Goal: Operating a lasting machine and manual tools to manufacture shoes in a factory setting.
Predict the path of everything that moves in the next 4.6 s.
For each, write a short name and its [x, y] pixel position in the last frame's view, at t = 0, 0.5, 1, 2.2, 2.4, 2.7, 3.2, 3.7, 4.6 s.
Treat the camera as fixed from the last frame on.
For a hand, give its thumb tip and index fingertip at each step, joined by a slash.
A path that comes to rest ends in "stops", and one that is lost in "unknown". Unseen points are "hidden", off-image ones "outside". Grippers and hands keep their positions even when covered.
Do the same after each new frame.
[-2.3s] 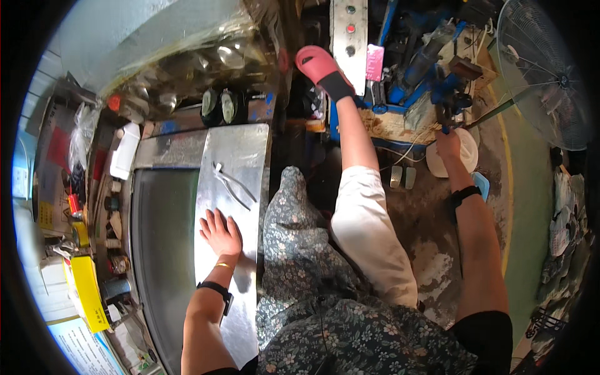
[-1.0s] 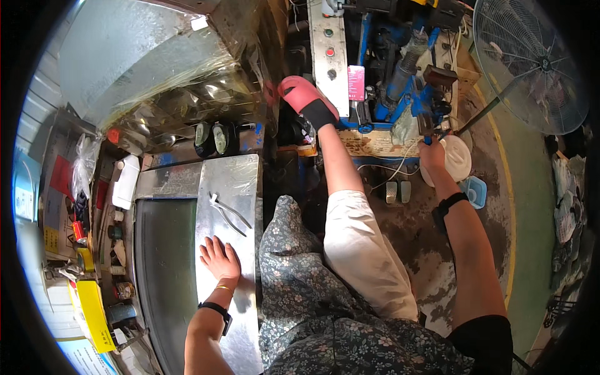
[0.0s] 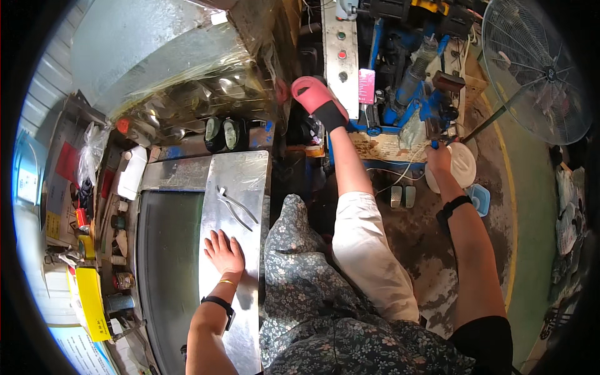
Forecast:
left hand: [232, 241]/[219, 232] [234, 241]/[220, 233] [232, 245]/[219, 236] [231, 251]/[217, 239] [231, 251]/[218, 239] [232, 250]/[219, 240] [231, 246]/[219, 237] [241, 239]/[225, 229] [194, 348]/[178, 339]
right hand: [428, 148]/[430, 151] [428, 147]/[432, 149] [427, 151]/[429, 155] [428, 154]/[430, 156] [430, 153]/[432, 155] [429, 154]/[431, 156] [422, 152]/[429, 153] [425, 152]/[429, 153] [325, 77]/[320, 76]

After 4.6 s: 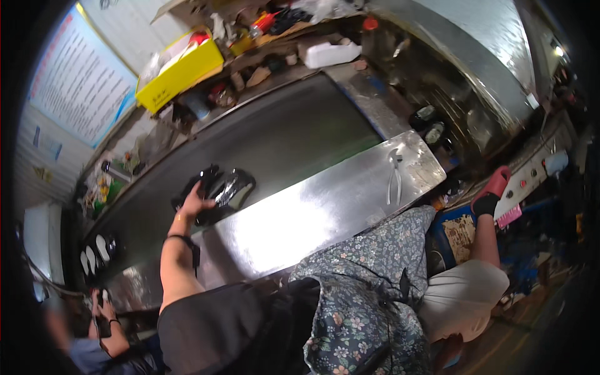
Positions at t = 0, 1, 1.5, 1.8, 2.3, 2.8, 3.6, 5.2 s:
black leather shoe on a last with white insole: [230, 192] [417, 297] [412, 270] [410, 252] [401, 255] [392, 246] [398, 246] [570, 246]
left hand: [215, 203]/[209, 181] [444, 246]/[444, 256] [442, 243]/[445, 228] [429, 224]/[434, 210] [412, 229]/[416, 213] [401, 214]/[393, 212] [418, 198]/[410, 206] [393, 257]/[402, 249]
right hand: [510, 185]/[507, 179] [441, 288]/[462, 279] [437, 244]/[447, 231] [423, 248]/[419, 245] [414, 240]/[410, 244] [402, 239]/[413, 230] [430, 201]/[416, 208] [553, 257]/[566, 244]

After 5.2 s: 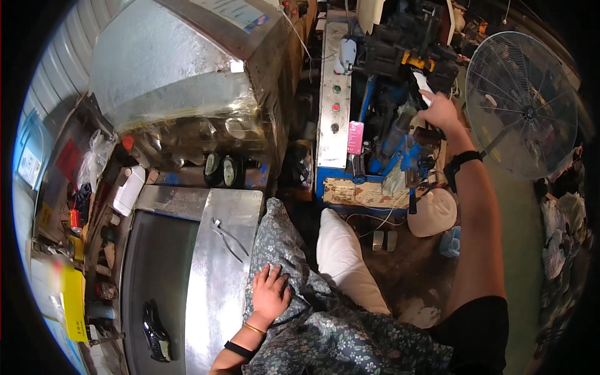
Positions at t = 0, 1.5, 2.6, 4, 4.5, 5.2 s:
black leather shoe on a last with white insole: [157, 332] [157, 312] [289, 300] [267, 286] [253, 279] [210, 288]
left hand: [288, 288]/[286, 277] [166, 298]/[165, 308] [285, 246]/[297, 251] [254, 256]/[249, 263] [269, 300]/[269, 287] [243, 305]/[227, 292]
right hand: [419, 116]/[421, 91] [370, 265]/[370, 261] [298, 286]/[295, 263] [273, 264]/[281, 248] [267, 264]/[264, 247] [421, 124]/[431, 102]

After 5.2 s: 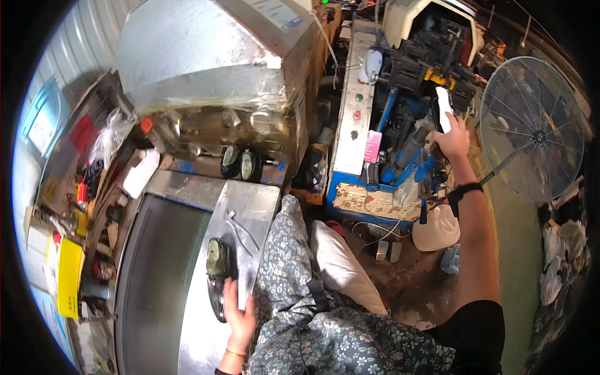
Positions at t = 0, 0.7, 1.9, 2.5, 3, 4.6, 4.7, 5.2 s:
black leather shoe on a last with white insole: [443, 110] [296, 310] [268, 168] stops
black leather shoe on a last with white insole: [218, 277] [218, 279] [287, 230] [461, 109] [445, 110] [444, 83] stops
left hand: [249, 299]/[234, 284] [296, 291]/[289, 279] [278, 256]/[264, 231] [280, 284]/[281, 275] [279, 278]/[281, 272] unknown
right hand: [438, 139]/[449, 118] [307, 313]/[290, 293] [298, 252]/[291, 224] [458, 138]/[465, 112] [435, 138]/[441, 112] [451, 98]/[453, 83] [450, 99]/[452, 84] [443, 101]/[449, 83]

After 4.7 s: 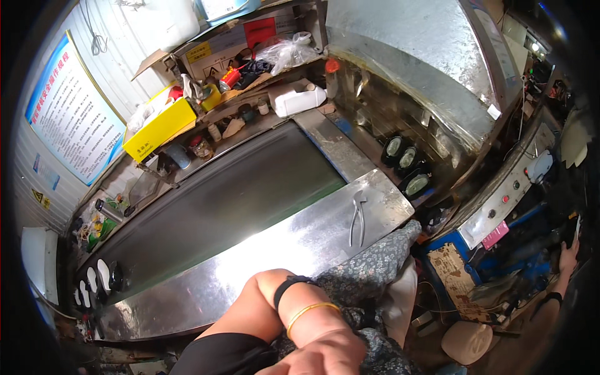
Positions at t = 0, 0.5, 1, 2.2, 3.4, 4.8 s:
black leather shoe on a last with white insole: [574, 230] [572, 234] [573, 227] [567, 244] [357, 224] [414, 181]
black leather shoe on a last with white insole: [109, 275] [109, 275] [109, 275] [109, 275] [109, 275] [225, 225]
left hand: outside outside outside [360, 299]/[371, 285] [292, 232]/[289, 216] [202, 227]/[207, 224]
right hand: [568, 245]/[577, 233] [564, 244]/[577, 231] [568, 238]/[579, 226] [551, 264]/[568, 250] [386, 226]/[380, 211] [391, 290]/[390, 281]

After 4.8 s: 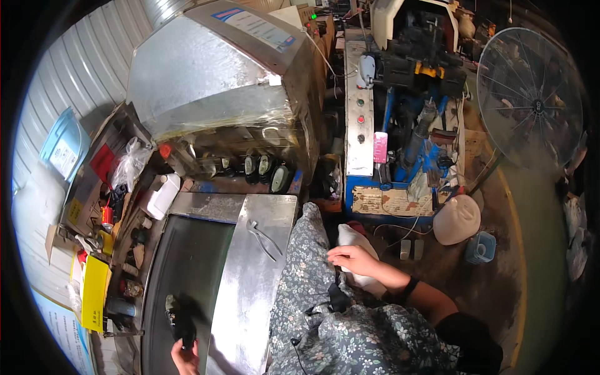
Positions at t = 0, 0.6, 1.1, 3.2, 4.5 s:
black leather shoe on a last with white insole: [181, 322] [330, 298] [330, 253] [284, 276] [268, 263]
left hand: [181, 344]/[182, 338] [294, 245]/[313, 243] [300, 229]/[312, 232] [286, 259]/[284, 269] [257, 254]/[275, 252]
right hand: [333, 259]/[327, 255] [316, 275]/[314, 256] [303, 261]/[306, 243] [304, 268]/[313, 248] [294, 292]/[294, 265]

